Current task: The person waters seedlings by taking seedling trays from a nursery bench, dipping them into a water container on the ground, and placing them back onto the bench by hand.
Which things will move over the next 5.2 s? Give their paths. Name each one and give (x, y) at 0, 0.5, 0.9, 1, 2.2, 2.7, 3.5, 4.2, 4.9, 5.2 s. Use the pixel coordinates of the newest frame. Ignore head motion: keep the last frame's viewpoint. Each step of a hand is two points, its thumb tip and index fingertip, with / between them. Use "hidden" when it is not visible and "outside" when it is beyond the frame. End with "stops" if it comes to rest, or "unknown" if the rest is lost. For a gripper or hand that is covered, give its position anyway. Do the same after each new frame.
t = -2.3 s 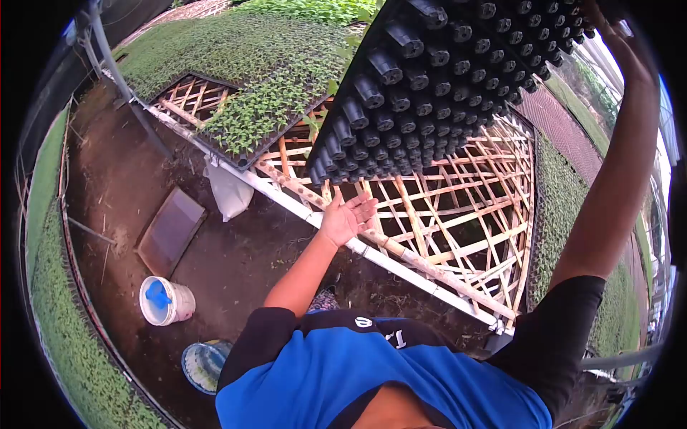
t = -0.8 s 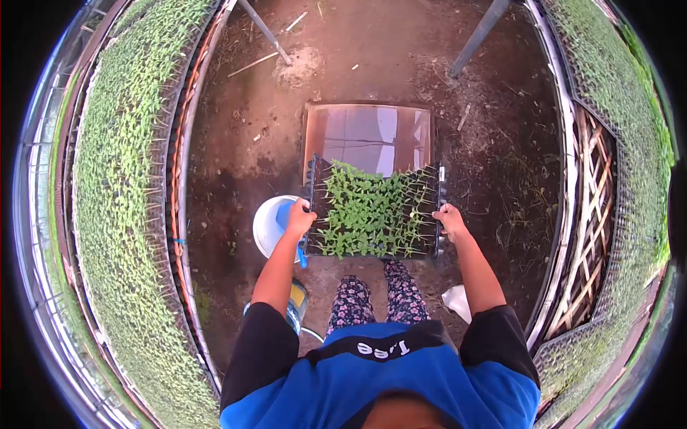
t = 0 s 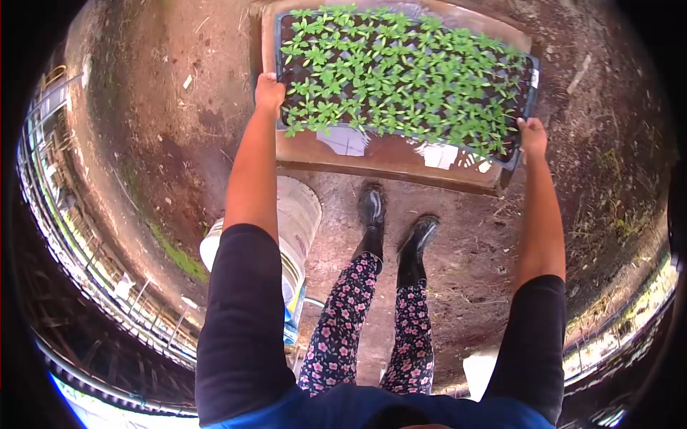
left hand: (279, 85)/(275, 78) (267, 167)/(262, 153) (348, 329)/(342, 312) (344, 358)/(336, 337) outside/(163, 424) (176, 402)/(169, 375) (206, 378)/(201, 353) (232, 145)/(231, 137) (278, 69)/(282, 75) (291, 78)/(275, 86)
right hand: (519, 119)/(524, 128) (507, 194)/(502, 196) (413, 346)/(418, 330) (442, 395)/(449, 376) unknown

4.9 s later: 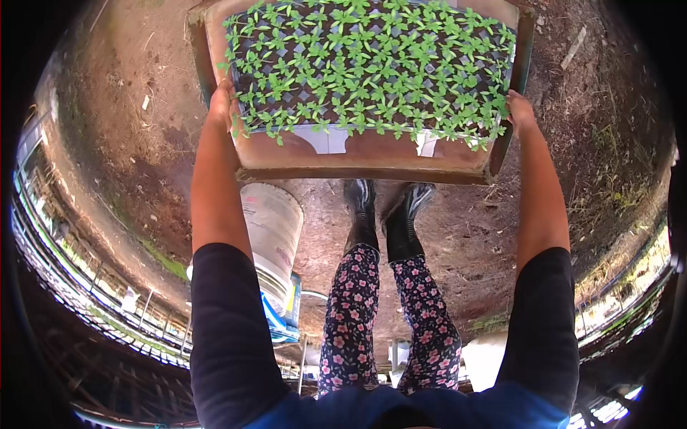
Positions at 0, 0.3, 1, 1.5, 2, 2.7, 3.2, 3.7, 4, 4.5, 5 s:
black seedling tray: (370, 66) (373, 68) hidden outside outside outside outside outside (465, 422) (468, 410) (469, 413)
left hand: (231, 78)/(237, 82) (244, 87)/(228, 99) unknown
right hand: (507, 94)/(505, 89) (505, 99)/(510, 105) unknown

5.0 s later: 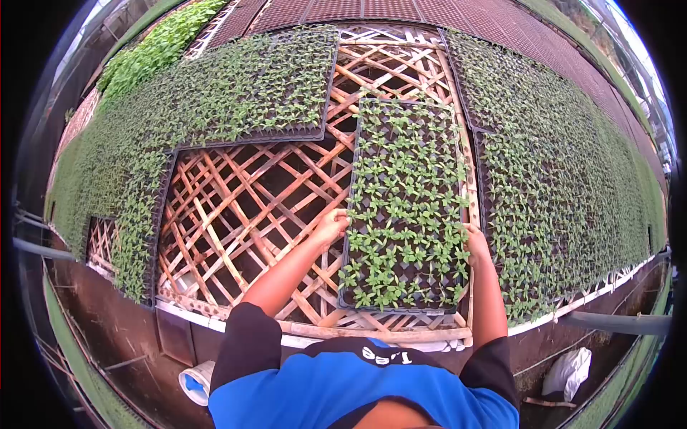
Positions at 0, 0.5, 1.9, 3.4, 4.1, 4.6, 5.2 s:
black seedling tray: (406, 202) (405, 177) (406, 83) (406, 83) (406, 83) hidden hidden
black seedling tray: (518, 220) (518, 220) (518, 220) hidden (663, 290) (284, 428) (237, 420)
left hand: (350, 218)/(351, 215) (362, 177)/(356, 181) (351, 217)/(351, 205) unknown
right hand: (460, 225)/(458, 226) (455, 185)/(458, 186) (558, 320)/(555, 319) unknown

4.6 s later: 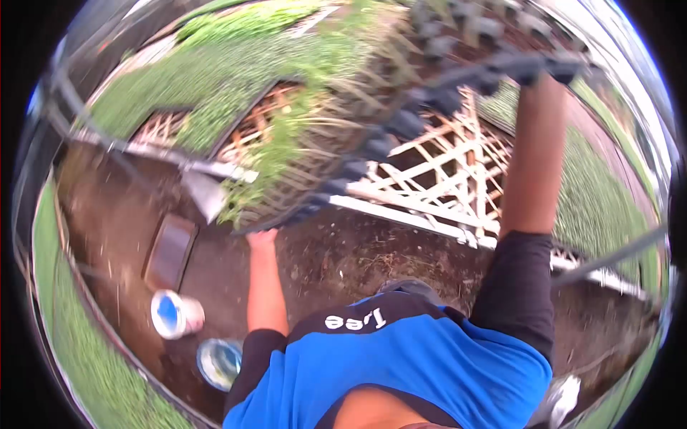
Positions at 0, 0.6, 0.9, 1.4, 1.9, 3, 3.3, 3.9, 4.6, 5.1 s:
black seedling tray: (386, 113) (270, 220) (235, 216) (172, 235) (137, 249) (156, 251) (163, 254) stops
left hand: (244, 205)/(258, 190) (226, 299)/(226, 295) (208, 282)/(208, 284) (169, 285)/(169, 289) (135, 283)/(134, 287) (148, 280)/(147, 282) (154, 289)/(154, 291) (152, 264)/(152, 267) (125, 302)/(128, 307) (179, 279)/(188, 281)
right hand: outside (275, 94)/(266, 93) (230, 121)/(222, 120) (151, 189)/(151, 189) (135, 213)/(134, 210) (165, 221)/(166, 219) (175, 219)/(177, 218) (163, 247)/(165, 247) (114, 251)/(115, 252) (113, 277)/(114, 278)

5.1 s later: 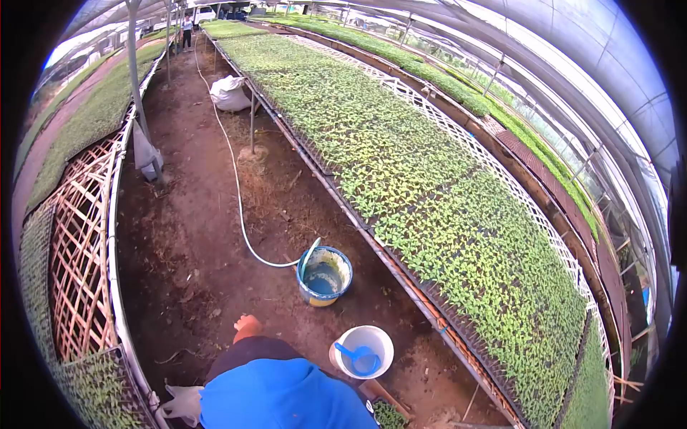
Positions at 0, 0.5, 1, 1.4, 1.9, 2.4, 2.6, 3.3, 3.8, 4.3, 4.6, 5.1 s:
black seedling tray: (389, 416) (389, 416) (389, 416) (389, 416) (389, 416) outside outside outside outside (246, 427) (198, 302) (96, 219)
left hand: (260, 325)/(254, 319) (350, 321)/(348, 316) (359, 362)/(360, 357) (377, 376)/(380, 371) (407, 404)/(405, 400) (402, 409)/(397, 405) (399, 407)/(394, 405) outside outside outside (203, 353)/(203, 359) (78, 283)/(81, 292)
right hand: (401, 397)/(401, 396) outside outside outside outside outside outside outside outside (234, 378)/(232, 372) (215, 249)/(219, 246) (123, 143)/(127, 142)

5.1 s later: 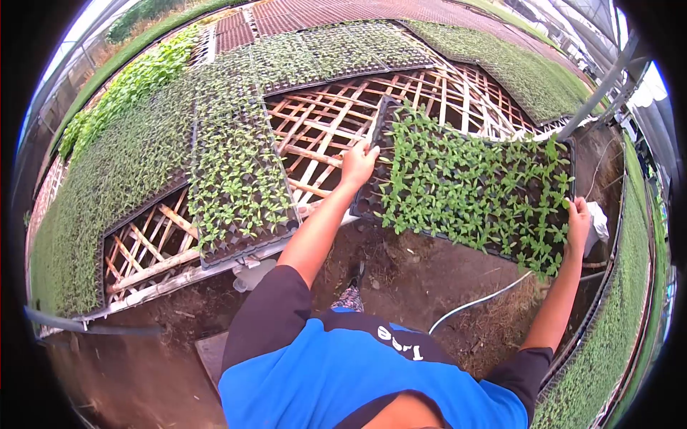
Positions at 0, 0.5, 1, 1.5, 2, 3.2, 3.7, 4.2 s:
black seedling tray: (472, 184) (374, 92) (348, 107) (347, 103) (358, 88) stops
left hand: (376, 151)/(366, 156) (292, 101)/(285, 108) (269, 127)/(266, 128) (266, 120)/(260, 122) (332, 86)/(329, 79) (503, 122)/(502, 115) (489, 101)/(486, 94) (504, 159)/(500, 159)
right hand: (569, 200)/(571, 208) (441, 65)/(445, 66) (414, 86)/(413, 86) (406, 86)/(408, 88) (513, 161)/(513, 161) (554, 169)/(552, 169) (524, 90)/(520, 91) (465, 62)/(463, 64)

